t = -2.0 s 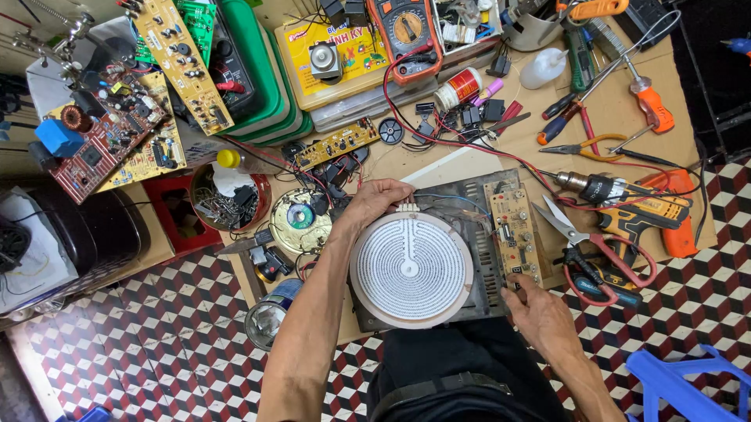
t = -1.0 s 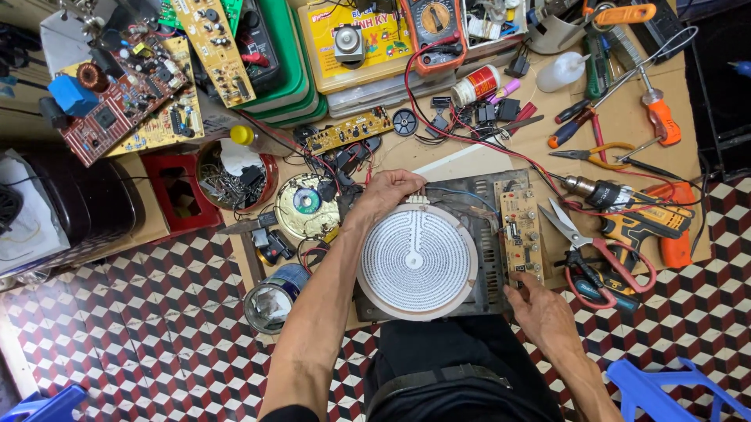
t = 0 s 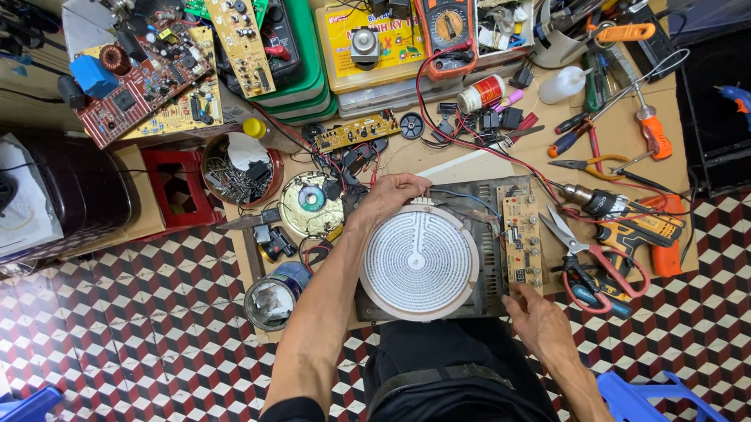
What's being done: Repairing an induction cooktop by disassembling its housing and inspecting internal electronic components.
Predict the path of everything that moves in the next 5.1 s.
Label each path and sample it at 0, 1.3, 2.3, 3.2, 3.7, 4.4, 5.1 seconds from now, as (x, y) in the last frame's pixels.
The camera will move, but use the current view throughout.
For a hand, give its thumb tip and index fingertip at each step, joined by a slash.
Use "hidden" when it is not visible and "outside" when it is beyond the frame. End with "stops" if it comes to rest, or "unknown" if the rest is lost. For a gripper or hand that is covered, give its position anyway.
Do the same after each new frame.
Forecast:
left hand: (423, 189)/(429, 187) (426, 181)/(428, 189) (422, 177)/(423, 187) (423, 183)/(420, 189) (428, 184)/(428, 189) (416, 169)/(422, 176) (397, 203)/(396, 180)
right hand: (506, 300)/(515, 289) (506, 298)/(513, 287) (505, 295)/(513, 287) (504, 294)/(507, 286) (506, 286)/(509, 279) (509, 285)/(510, 280) (601, 307)/(594, 300)

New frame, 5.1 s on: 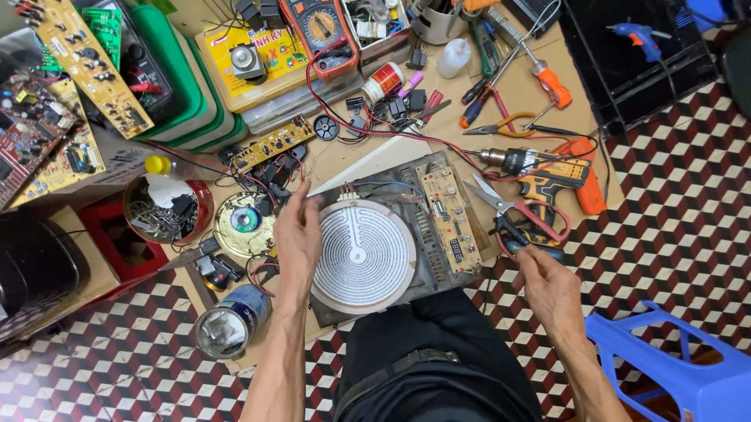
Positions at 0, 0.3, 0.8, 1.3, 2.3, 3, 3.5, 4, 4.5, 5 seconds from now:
left hand: (311, 203)/(306, 182) (411, 265)/(414, 261) (467, 289)/(448, 269) (480, 283)/(458, 267) (472, 277)/(459, 268) (489, 264)/(444, 256) (490, 264)/(445, 255) (449, 218)/(435, 205) (446, 171)/(446, 171) (442, 167)/(442, 170)
right hand: (522, 256)/(518, 250) (523, 297)/(531, 270) (529, 272)/(524, 255) (519, 270)/(508, 252) (524, 276)/(514, 258) (535, 263)/(526, 247) (530, 254)/(519, 240) (575, 199)/(570, 199) (546, 206)/(560, 207) (538, 195)/(539, 190)

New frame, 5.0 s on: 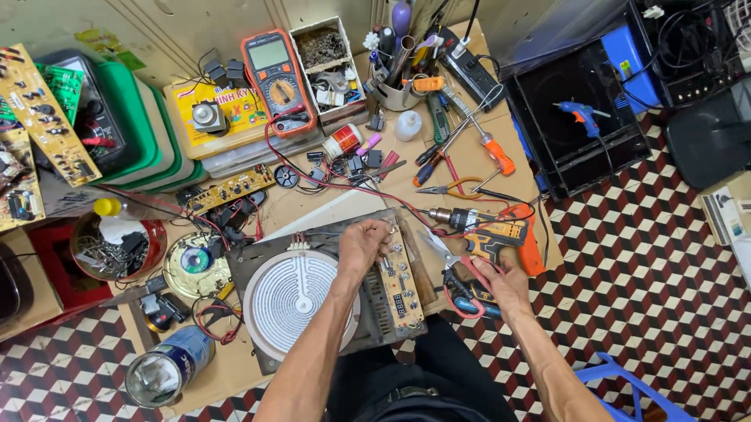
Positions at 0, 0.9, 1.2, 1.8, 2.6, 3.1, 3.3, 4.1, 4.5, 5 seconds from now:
red-handled scissors: (459, 271) (479, 232) (482, 228) (477, 208) (476, 217) stops
yellow and black cordless drill: (490, 237) (493, 196) (496, 193) (503, 200) (489, 201) stops
green utility knife: (438, 118) (438, 118) (438, 118) (438, 118) (438, 118) (443, 106) (470, 133) (491, 238) (467, 214) (434, 214)
left hand: (389, 228)/(389, 230) (370, 233)/(374, 235) (354, 230)/(364, 240) (363, 293)/(372, 295) (374, 296)/(362, 285) (375, 281)/(380, 275) (407, 280)/(410, 269) (438, 262)/(445, 252) (395, 247)/(387, 242) (394, 238)/(382, 236)
right hand: (476, 261)/(479, 255) (507, 221)/(519, 215) (478, 250)/(504, 218) (478, 209)/(481, 192) (440, 134)/(454, 132) (448, 117)/(467, 122) (486, 136)/(502, 138) (467, 272)/(448, 252) (432, 232)/(424, 222) (409, 230)/(410, 223)

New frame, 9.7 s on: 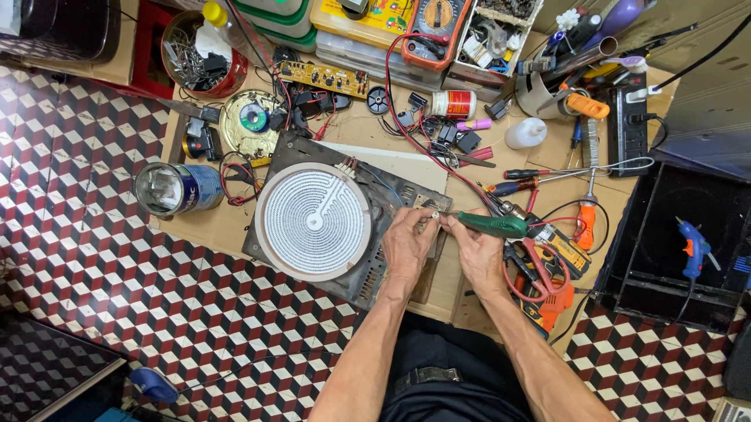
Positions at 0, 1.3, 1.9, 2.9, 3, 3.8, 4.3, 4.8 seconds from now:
red-handled scissors: (536, 260) (536, 260) (536, 260) (536, 260) (536, 260) (536, 260) (536, 260) (500, 261)
green utility knife: (492, 224) (546, 194) (528, 197) stops
left hand: (434, 221)/(430, 213) (410, 223)/(405, 207) (426, 201)/(422, 200) (427, 202)/(418, 204) (419, 199)/(415, 197) (407, 230)/(400, 225) (382, 279)/(380, 265) (393, 294)/(391, 292)
right hand: (451, 219)/(454, 221) (500, 209)/(495, 212) (484, 243)/(480, 247) (454, 225)/(447, 227) (449, 229)/(443, 229) (558, 287)/(548, 291) (540, 278)/(534, 277) (502, 274)/(522, 269)

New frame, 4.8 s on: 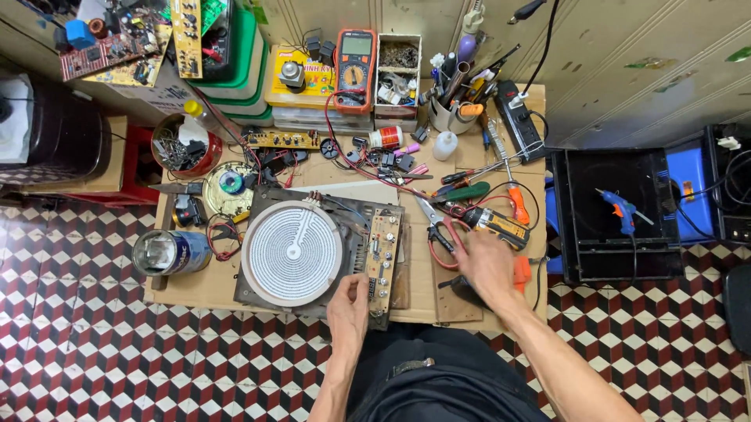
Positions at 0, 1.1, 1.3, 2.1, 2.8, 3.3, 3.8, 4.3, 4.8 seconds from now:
red-handled scissors: (444, 231) (481, 31) (478, 41) (474, 54) stops
green utility knife: (466, 193) (466, 193) (466, 193) (460, 195) (499, 126) (498, 68) (488, 74) (507, 73) (501, 63)
left hand: (365, 280)/(365, 284) (365, 256)/(359, 246) (366, 248)/(363, 240) (363, 246)/(367, 247) (374, 242)/(376, 241) (385, 202)/(385, 199) (401, 180)/(399, 178) (410, 174)/(409, 169) (383, 166)/(382, 160)
right hand: (457, 252)/(471, 242) outside (485, 21)/(490, 29) (475, 201)/(467, 178) (500, 131)/(504, 120) (491, 70)/(497, 57) (482, 79)/(481, 61) (498, 69)/(510, 66) (500, 62)/(505, 47)

